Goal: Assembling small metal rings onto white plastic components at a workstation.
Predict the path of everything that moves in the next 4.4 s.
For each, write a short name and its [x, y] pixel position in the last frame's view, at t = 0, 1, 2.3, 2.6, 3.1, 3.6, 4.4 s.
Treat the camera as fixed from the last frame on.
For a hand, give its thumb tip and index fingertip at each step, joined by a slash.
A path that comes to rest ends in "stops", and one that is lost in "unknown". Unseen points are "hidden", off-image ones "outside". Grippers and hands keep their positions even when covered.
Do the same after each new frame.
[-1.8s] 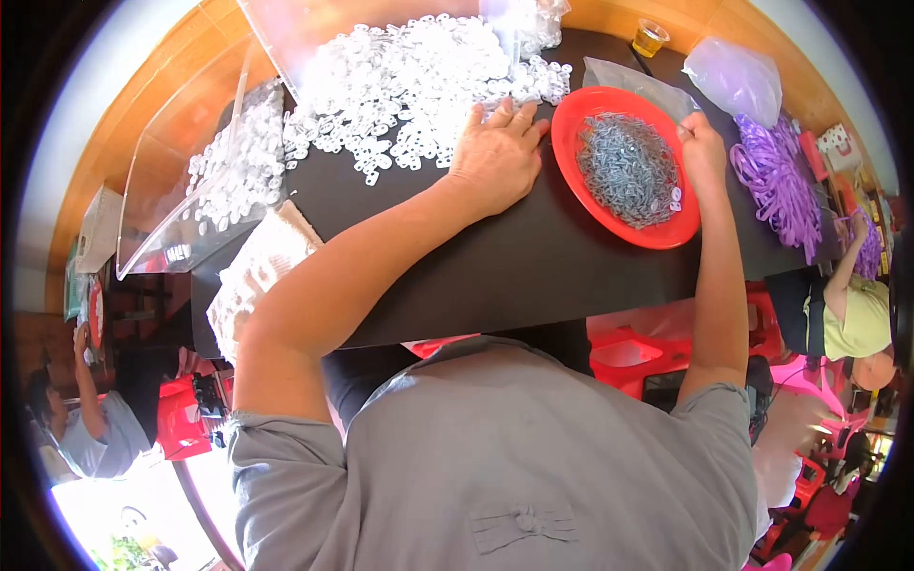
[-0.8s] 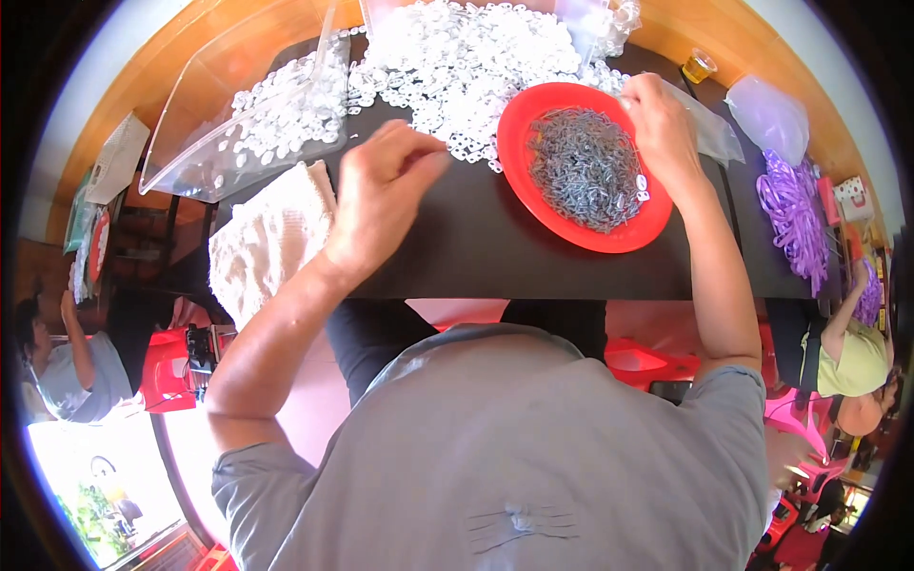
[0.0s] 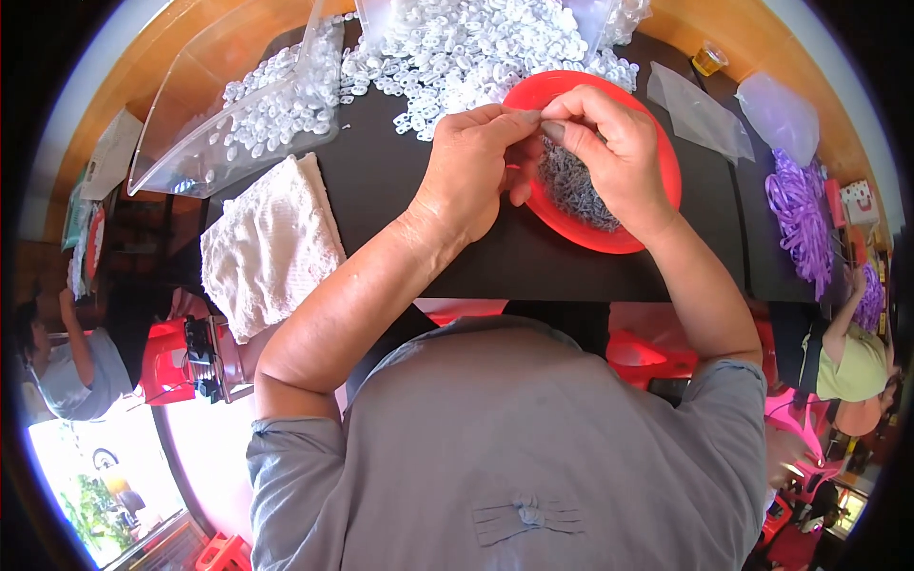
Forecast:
small metal spring ring: [541, 118] [606, 100] [560, 102] [536, 89] [549, 93] [540, 98] [544, 104]
white plastic base piece: hidden hidden [497, 95] [533, 92] [522, 96] [531, 99] [538, 104]
left hand: [526, 120]/[538, 133] [465, 132]/[466, 116] [488, 86]/[491, 92] [525, 91]/[533, 93] [516, 95]/[519, 98] [525, 99]/[533, 104] [526, 104]/[533, 101]
right hand: [555, 124]/[553, 119] [618, 102]/[623, 99] [573, 104]/[573, 103] [544, 88]/[543, 88] [556, 93]/[551, 90] [549, 98]/[551, 98] [559, 104]/[554, 102]

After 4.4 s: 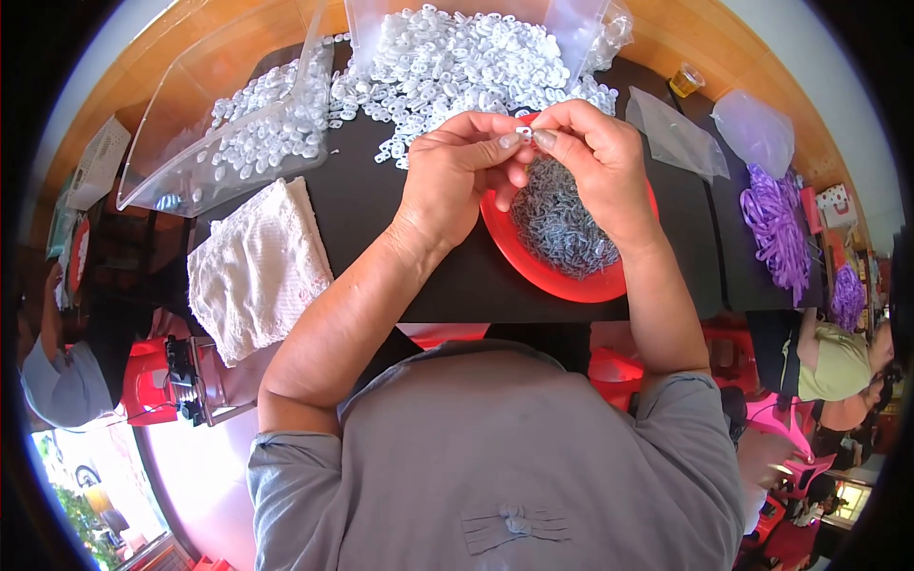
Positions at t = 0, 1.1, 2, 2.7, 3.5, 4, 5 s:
small metal spring ring: [530, 133] [508, 137] [524, 138] [523, 142] [524, 138] [520, 151] hidden
white plastic base piece: [524, 133] [503, 137] [519, 138] [516, 139] [514, 136] [515, 149] [554, 180]
left hand: [513, 133]/[519, 130] [494, 142]/[486, 124] [516, 141]/[518, 145] [515, 141]/[516, 146] [513, 138]/[515, 143] [514, 150]/[514, 158] [544, 183]/[538, 178]
right hand: [545, 133]/[539, 131] [522, 142]/[519, 139] [536, 137]/[531, 136] [532, 141]/[530, 140] [542, 138]/[541, 133] [538, 150]/[538, 149] [457, 105]/[438, 101]

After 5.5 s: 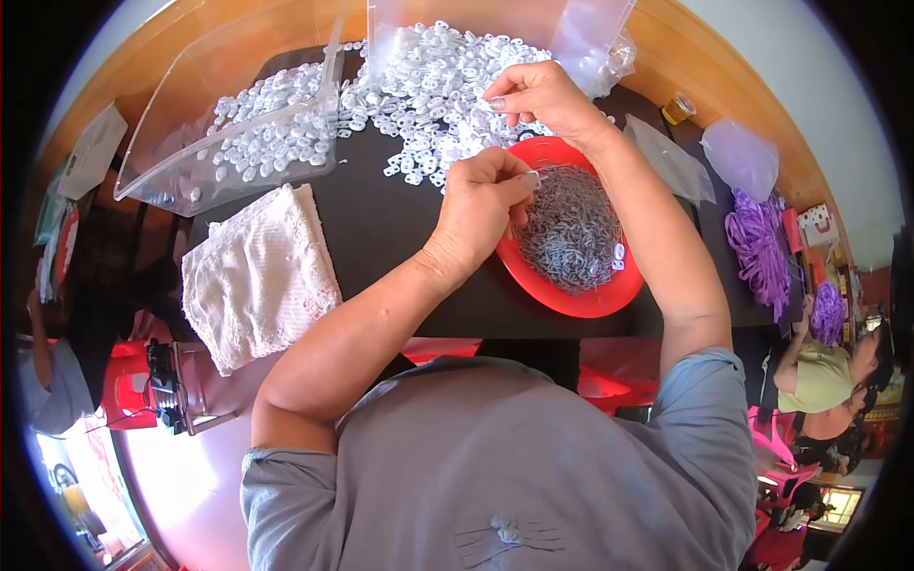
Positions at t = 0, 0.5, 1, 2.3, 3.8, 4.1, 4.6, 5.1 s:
white plastic base piece: [536, 174] [478, 135] [464, 113] [473, 114] [519, 145] [519, 147] [534, 160] [536, 172]
white plastic cap piece: [491, 104] [522, 115] [458, 168] [468, 181] [537, 144] [538, 147] [544, 156] [541, 165]
left hand: [533, 177]/[530, 185] [480, 136]/[484, 141] [446, 115]/[484, 115] [455, 116]/[488, 119] [512, 146]/[512, 148] [515, 148]/[511, 154] [537, 161]/[541, 147] [543, 188]/[543, 156]
right hand: [494, 103]/[486, 101] [530, 116]/[512, 109] [475, 169]/[458, 156] [482, 175]/[471, 168] [548, 142]/[538, 147] [549, 144]/[538, 148] [556, 154]/[545, 161] [555, 164]/[540, 174]

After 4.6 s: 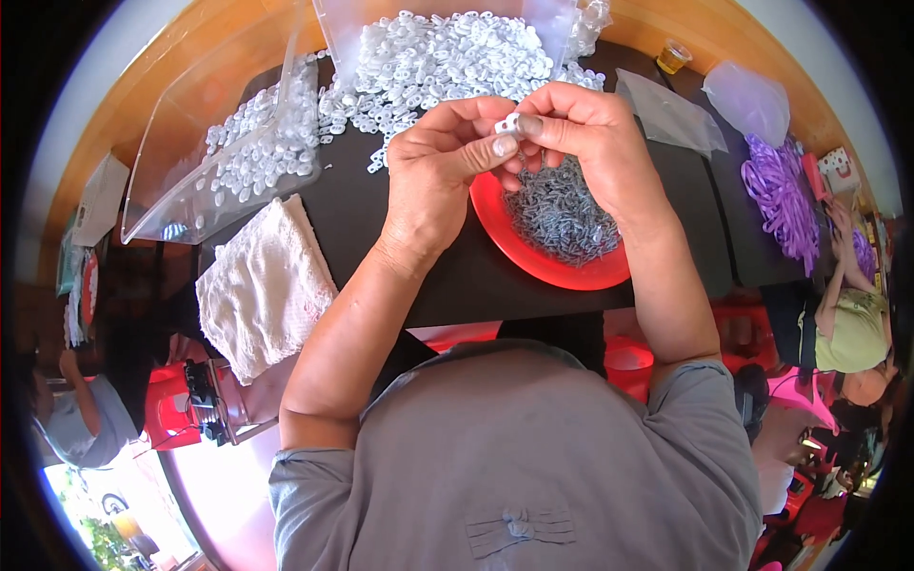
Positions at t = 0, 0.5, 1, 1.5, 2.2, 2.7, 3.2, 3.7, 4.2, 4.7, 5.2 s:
white plastic base piece: [503, 128] [506, 141] [504, 142] [508, 158] [271, 71] hidden hidden hidden hidden hidden hidden
white plastic cap piece: [514, 123] [510, 133] [508, 135] [508, 151] [271, 71] hidden hidden hidden hidden hidden hidden
small metal spring ring: hidden hidden hidden hidden hidden hidden [552, 174] [559, 157] [527, 176] [544, 154] [529, 122]
left hand: [505, 129]/[509, 114] [516, 156]/[512, 123] [519, 154]/[510, 125] [529, 174]/[514, 137] [264, 70]/[259, 55] [385, 152]/[368, 143] [398, 165]/[384, 163] [400, 172]/[398, 166] [506, 183]/[501, 179] [533, 144]/[536, 158] [417, 119]/[425, 131]
right hand: [524, 119]/[517, 128] [523, 129]/[513, 142] [522, 126]/[507, 145] [519, 144]/[516, 164] [540, 119]/[535, 131] [557, 201]/[555, 181] [570, 174]/[558, 171] [579, 160]/[556, 152] [557, 186]/[524, 141] [558, 162]/[543, 138] [538, 130]/[536, 126]

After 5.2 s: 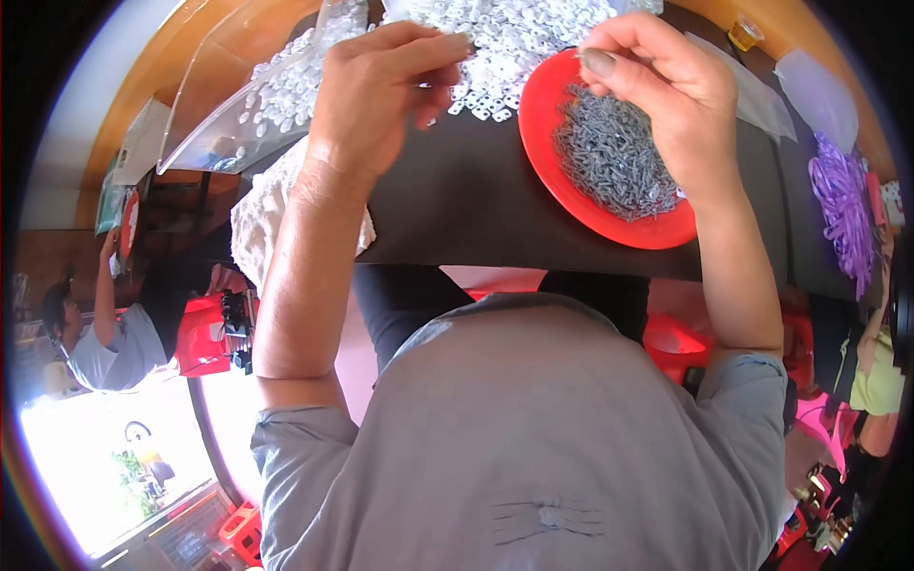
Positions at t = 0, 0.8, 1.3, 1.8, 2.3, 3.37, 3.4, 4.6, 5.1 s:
small metal spring ring: [578, 56] [575, 83] [568, 83] [584, 68] [599, 64] [578, 75] [577, 76] hidden hidden
white plastic base piece: hidden [427, 120] [486, 107] [578, 72] [591, 75] [571, 74] [570, 75] [581, 102] [580, 102]
left hand: [458, 48]/[467, 61] [423, 120]/[421, 114] [480, 110]/[466, 110] [567, 72]/[578, 74] [589, 75]/[594, 78] [564, 79]/[569, 85] [564, 80]/[568, 85] [577, 104]/[579, 106] [577, 104]/[578, 107]
right hand: [589, 64]/[586, 60] [593, 84]/[588, 85] [583, 86]/[580, 86] [594, 70]/[598, 65] [606, 61]/[610, 54] [596, 74]/[592, 68] [595, 76]/[591, 69] [627, 42]/[628, 35] [627, 46]/[626, 39]

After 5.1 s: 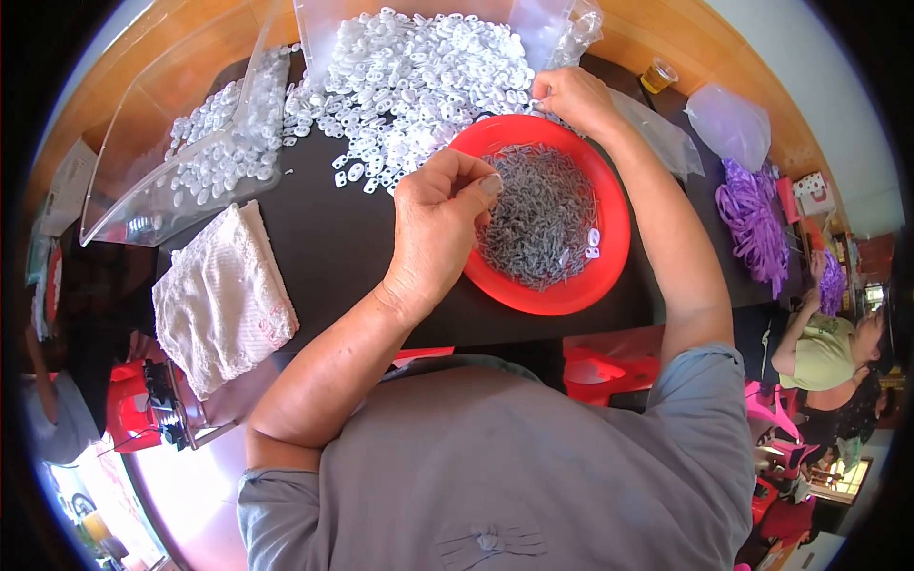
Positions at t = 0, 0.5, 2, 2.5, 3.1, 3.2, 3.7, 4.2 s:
white plastic base piece: [497, 177] [493, 166] [476, 138] [460, 128] [490, 156] [496, 160] [504, 166] [511, 164]
white plastic cap piece: [536, 103] [530, 121] [470, 208] [443, 198] [515, 147] [519, 149] stops
left hand: [494, 180]/[495, 182] [482, 162]/[488, 167] [453, 136]/[474, 142] [436, 135]/[465, 137] [480, 159]/[485, 159] [487, 164]/[490, 164] [494, 174]/[495, 173] [507, 173]/[505, 162]
right hand: [541, 104]/[541, 96] [539, 120]/[537, 122] [497, 204]/[484, 194] [447, 203]/[440, 189] [526, 151]/[520, 146] [529, 152]/[522, 147] [531, 162]/[523, 151] [534, 161]/[525, 149]

